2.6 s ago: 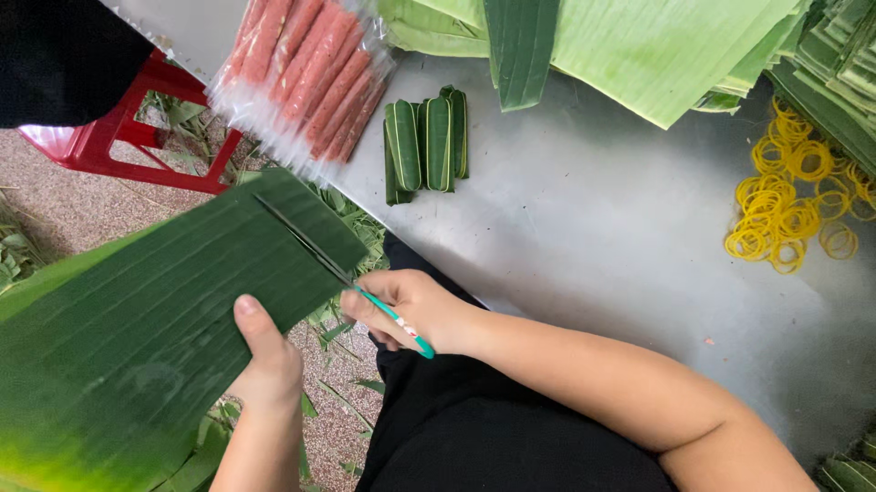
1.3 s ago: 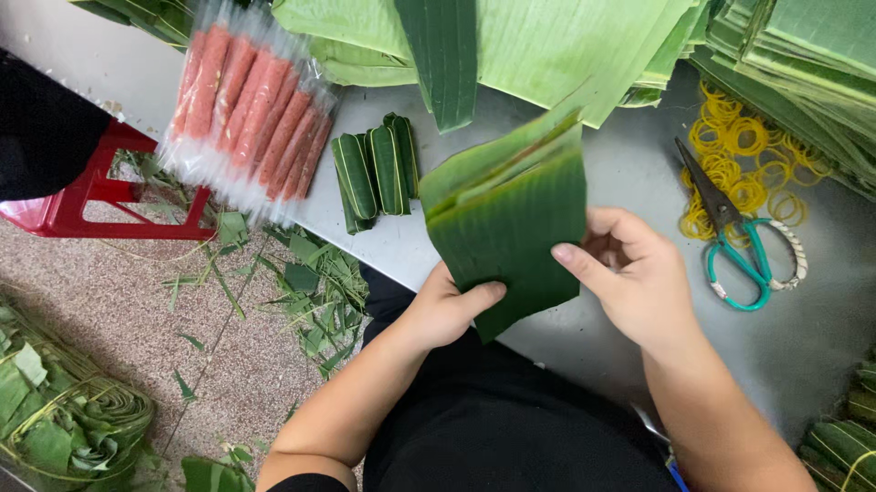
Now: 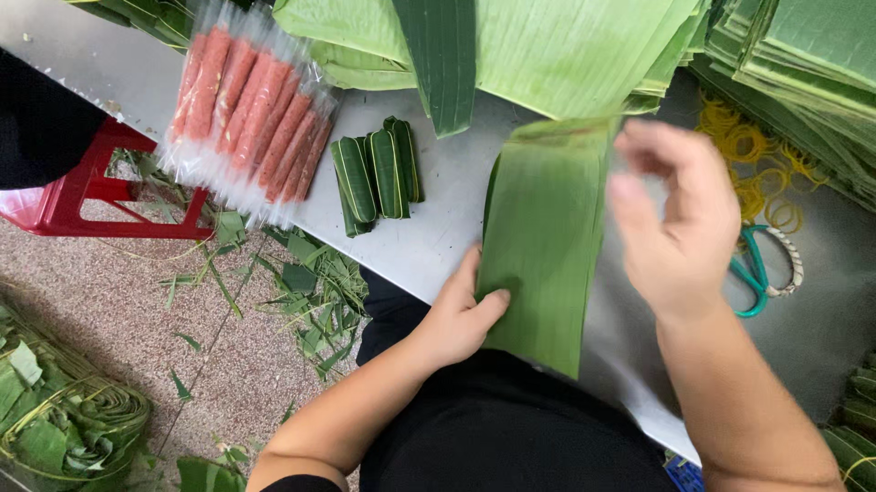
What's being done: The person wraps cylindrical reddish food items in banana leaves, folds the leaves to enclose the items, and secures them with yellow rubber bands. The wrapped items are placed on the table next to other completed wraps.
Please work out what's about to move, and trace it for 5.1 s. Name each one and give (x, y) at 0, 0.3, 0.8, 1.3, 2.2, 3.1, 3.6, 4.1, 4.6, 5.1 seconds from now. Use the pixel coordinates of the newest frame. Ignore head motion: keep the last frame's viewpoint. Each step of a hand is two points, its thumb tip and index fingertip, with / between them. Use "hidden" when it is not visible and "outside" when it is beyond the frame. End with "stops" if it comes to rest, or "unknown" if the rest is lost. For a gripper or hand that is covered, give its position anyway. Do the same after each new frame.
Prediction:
stack of cut banana leaf sheets: (541, 246) (544, 172) stops
dark green tapered banana leaf piece: (439, 60) (439, 60) (441, 171) (569, 254) (440, 187) (405, 182) (221, 171) (236, 183) (522, 287) (545, 311)
large bright green banana leaf: (575, 48) (575, 48) (575, 48) (575, 48) (509, 30) (588, 129) (780, 77) (686, 21) stops
narrow banana leaf strip: hidden hidden hidden hidden hidden hidden hidden (540, 150) (429, 98) (429, 98)
left hand: (505, 297)/(508, 246) (503, 294)/(460, 221) (449, 224)/(450, 190) (499, 289)/(499, 287) (470, 227)/(493, 205) (458, 197)/(477, 187) (261, 178)/(276, 173) (327, 223)/(334, 205) (487, 229)/(527, 230) (547, 318)/(538, 306)
right hand: (604, 198)/(622, 146) (460, 140)/(435, 85) (526, 286)/(529, 202) (559, 255)/(554, 223) (579, 95)/(589, 53) (637, 181)/(617, 222) (849, 145)/(765, 187) outside (520, 376)/(491, 305) (557, 289)/(564, 268)

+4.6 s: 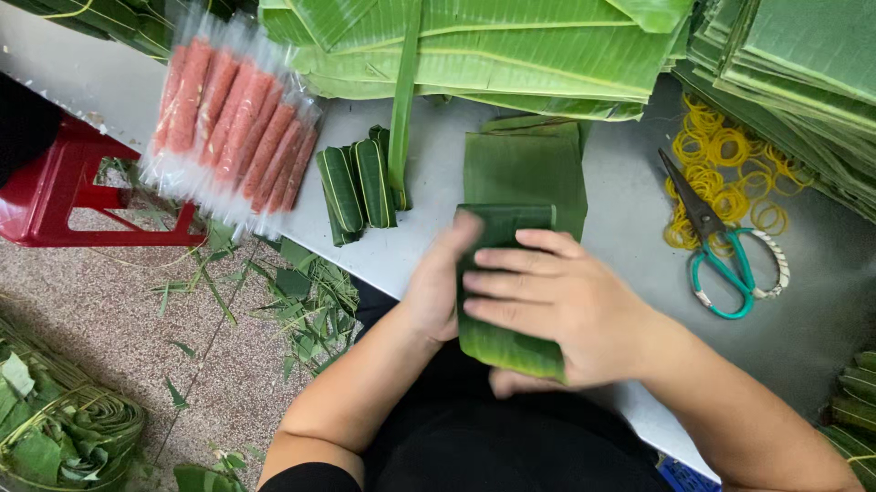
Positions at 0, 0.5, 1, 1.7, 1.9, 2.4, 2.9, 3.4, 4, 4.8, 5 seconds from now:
dark green tapered banana leaf piece: (509, 287) (534, 310) (518, 241) (514, 245) (516, 246) (517, 248) (520, 245) (520, 243) (518, 249) (508, 268) (510, 268)
plastic-wrapped red meat stick: hidden hidden hidden (326, 141) (333, 144) (425, 251) (521, 267) (524, 262) hidden hidden hidden
banana leaf wrapper for a roll: hidden hidden hidden hidden hidden hidden hidden hidden (528, 213) (528, 229) (530, 231)
left hand: (475, 229)/(515, 230) (536, 317)/(528, 305) (282, 121)/(246, 97) (315, 166)/(310, 148) (321, 172)/(316, 157) (442, 267)/(436, 231) (480, 266)/(480, 267) (506, 306)/(509, 261) (508, 274)/(504, 245) (523, 337)/(518, 314) (524, 340)/(517, 315)
right hand: (509, 376)/(479, 306) (545, 288)/(552, 267) (518, 297)/(491, 270) (508, 288)/(499, 263) (507, 288)/(499, 262) (519, 284)/(505, 242) (564, 269)/(565, 286) (549, 311)/(541, 267) (536, 273)/(537, 245) (548, 306)/(530, 268) (556, 345)/(526, 266)

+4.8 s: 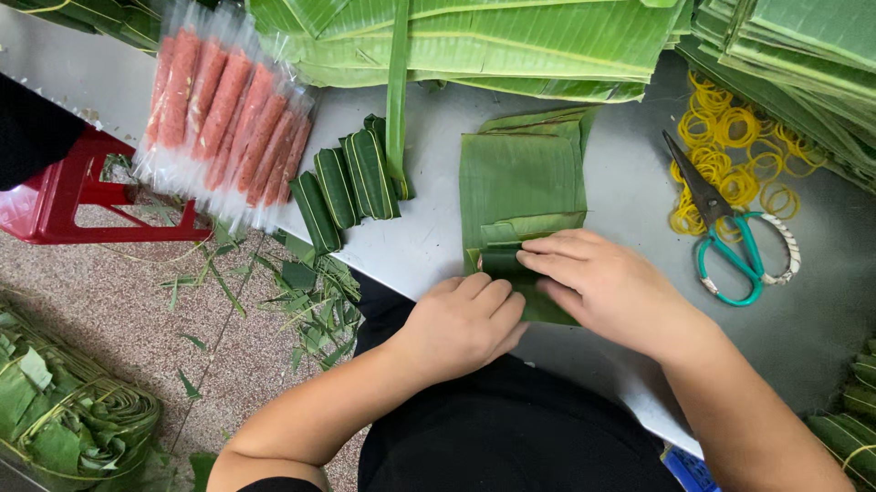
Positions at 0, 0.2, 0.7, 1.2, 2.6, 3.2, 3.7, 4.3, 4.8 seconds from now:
banana leaf wrapper for a roll: (523, 219) (525, 221) (523, 219) (520, 221) (505, 207) (514, 262) (542, 283) (579, 306) (568, 286)
left hand: (520, 329)/(514, 306) (521, 332)/(513, 308) (504, 297)/(515, 273) (514, 270)/(515, 247) (519, 228)/(503, 178) (529, 277)/(524, 244) (557, 336)/(547, 229) (554, 303)/(578, 297) (566, 336)/(574, 227)
right hand: (545, 297)/(526, 260) (554, 337)/(521, 257) (548, 300)/(525, 257) (533, 281)/(527, 243) (552, 219)/(547, 163) (528, 325)/(517, 258) (571, 324)/(561, 259) (580, 310)/(571, 287) (595, 253)/(584, 227)

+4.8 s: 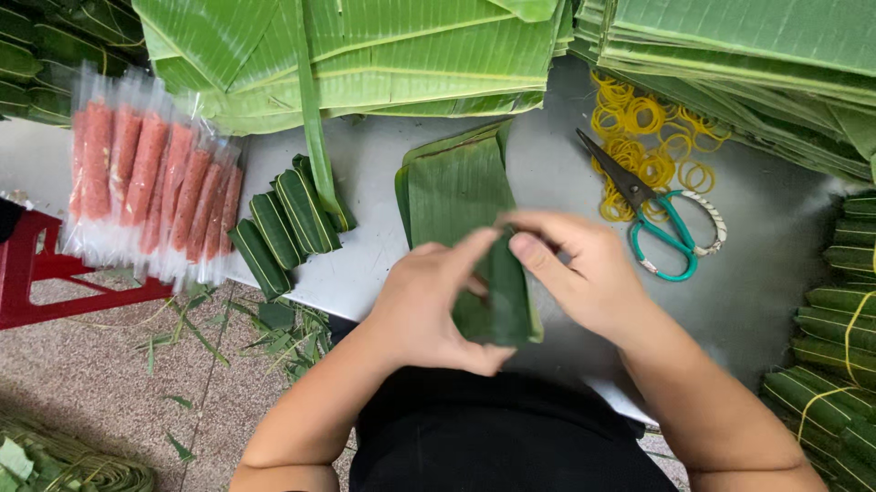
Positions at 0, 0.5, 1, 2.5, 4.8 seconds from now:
large bright green banana leaf: (527, 10) (527, 10) (527, 10) (527, 10) (368, 13)
narrow banana leaf strip: (311, 115) (311, 115) (311, 115) (311, 115) (275, 129)
banana leaf wrapper for a roll: (501, 290) (518, 302) (481, 293) (392, 231) (270, 223)
left hand: (503, 339)/(492, 234) (521, 338)/(512, 256) (496, 336)/(478, 240) (423, 285)/(394, 203) (202, 17)/(190, 29)
right hand: (519, 255)/(507, 231) (536, 264)/(508, 256) (694, 163)/(696, 162) (517, 356)/(482, 338) outside

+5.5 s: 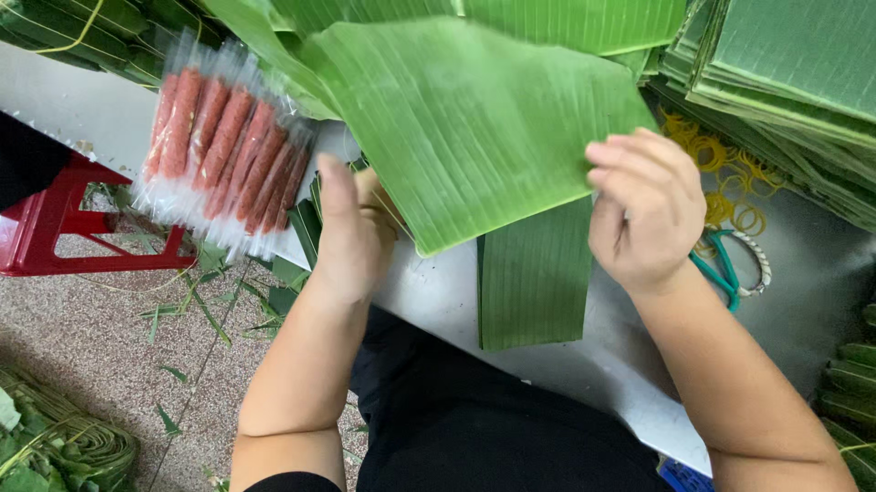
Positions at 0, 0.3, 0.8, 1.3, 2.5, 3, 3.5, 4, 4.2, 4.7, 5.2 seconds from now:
large bright green banana leaf: (479, 123) (543, 161) (690, 144) (620, 158) (495, 227) (471, 226) (517, 307) (524, 301) (460, 249) (529, 356) (556, 238)
narrow banana leaf strip: (426, 193) (453, 226) (319, 226) (317, 448) hidden hidden hidden hidden hidden hidden hidden
left hand: (330, 147)/(431, 146) (493, 246)/(512, 234) (413, 270)/(436, 299) (386, 356)/(374, 298) (470, 229)/(484, 209) (506, 284)/(522, 269) (481, 254)/(525, 265) (510, 258)/(537, 252) (446, 220)/(466, 204) (531, 352)/(547, 352) (334, 185)/(312, 161)
right hand: (609, 168)/(602, 171) (579, 291)/(537, 268) (672, 218)/(656, 220) (636, 253)/(629, 206) (549, 301)/(533, 295) (541, 300)/(552, 273) (532, 407)/(513, 328) (606, 267)/(599, 254) (851, 227)/(821, 226) (504, 330)/(545, 324) (545, 281)/(532, 260)

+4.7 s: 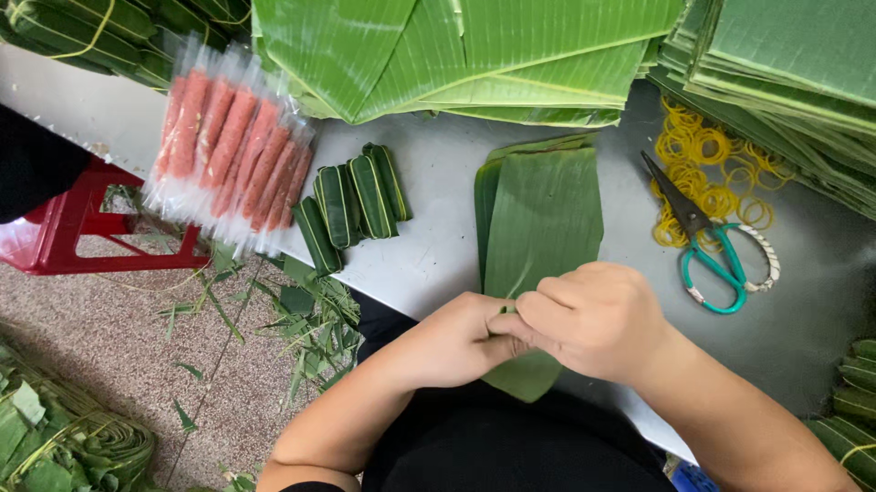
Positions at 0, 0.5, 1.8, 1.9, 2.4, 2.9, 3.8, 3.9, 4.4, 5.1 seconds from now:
large bright green banana leaf: (524, 348) (549, 229) (533, 230) (534, 232) (534, 232) (537, 238) (538, 238) (541, 233) (529, 284) hidden
plastic-wrapped red meat stick: hidden hidden (509, 281) (518, 269) (535, 272) (538, 266) hidden hidden hidden hidden
banana leaf wrapper for a roll: (545, 230) (545, 230) (545, 230) (545, 230) (545, 230) (545, 230) (545, 230) (545, 230) (548, 242) (543, 252)
left hand: (529, 345)/(545, 345) (328, 182)/(305, 159) (510, 282)/(521, 255) (503, 267)/(513, 247) (501, 270)/(507, 258) (525, 273)/(514, 260) (525, 252)/(521, 231) (531, 272)/(537, 252) (509, 357)/(523, 335) (519, 272)/(518, 250)
right hand: (500, 323)/(540, 317) (542, 273)/(526, 252) (536, 312)/(529, 265) (545, 300)/(538, 265) (576, 288)/(566, 283) (560, 275)/(570, 262) (548, 263)/(548, 237) (549, 257)/(545, 231) (554, 313)/(543, 284) (549, 310)/(543, 276)

